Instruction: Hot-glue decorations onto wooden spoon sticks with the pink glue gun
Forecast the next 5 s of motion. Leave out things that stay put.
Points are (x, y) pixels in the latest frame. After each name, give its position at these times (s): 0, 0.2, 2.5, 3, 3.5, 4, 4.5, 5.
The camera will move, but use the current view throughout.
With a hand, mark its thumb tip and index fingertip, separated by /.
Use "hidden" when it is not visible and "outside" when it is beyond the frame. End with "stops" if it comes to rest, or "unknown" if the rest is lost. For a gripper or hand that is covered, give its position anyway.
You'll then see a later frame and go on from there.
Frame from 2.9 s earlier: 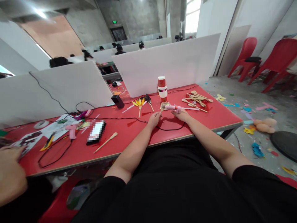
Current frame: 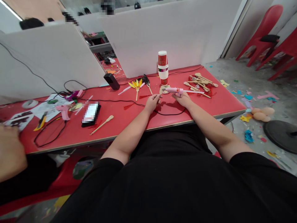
wooden spoon stick: (160, 94) (160, 94) (155, 94) (155, 94) (153, 91) (151, 93) (159, 92) (161, 94)
left hand: (161, 94)/(161, 98) (161, 93)/(161, 98) (156, 90)/(154, 100) (155, 90)/(153, 101) (154, 89)/(155, 98) (152, 90)/(153, 94) (161, 93)/(162, 95) (164, 94)/(165, 95)

